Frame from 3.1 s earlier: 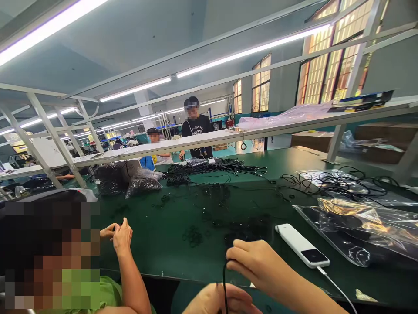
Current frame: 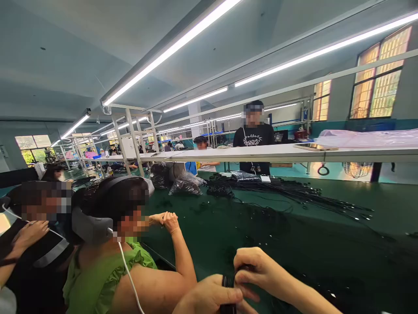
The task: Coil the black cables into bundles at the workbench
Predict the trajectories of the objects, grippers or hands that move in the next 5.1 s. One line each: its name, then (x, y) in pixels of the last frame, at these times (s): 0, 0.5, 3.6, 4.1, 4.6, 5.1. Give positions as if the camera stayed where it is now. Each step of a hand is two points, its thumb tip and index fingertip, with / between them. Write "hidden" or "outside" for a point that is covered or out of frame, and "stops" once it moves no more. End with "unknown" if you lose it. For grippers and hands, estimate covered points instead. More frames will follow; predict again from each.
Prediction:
black cable: (228, 294) (190, 231) outside hidden hidden hidden
left hand: (241, 286)/(258, 295) (193, 218)/(196, 213) outside unknown
right hand: (234, 270)/(240, 276) (228, 271)/(237, 284) unknown

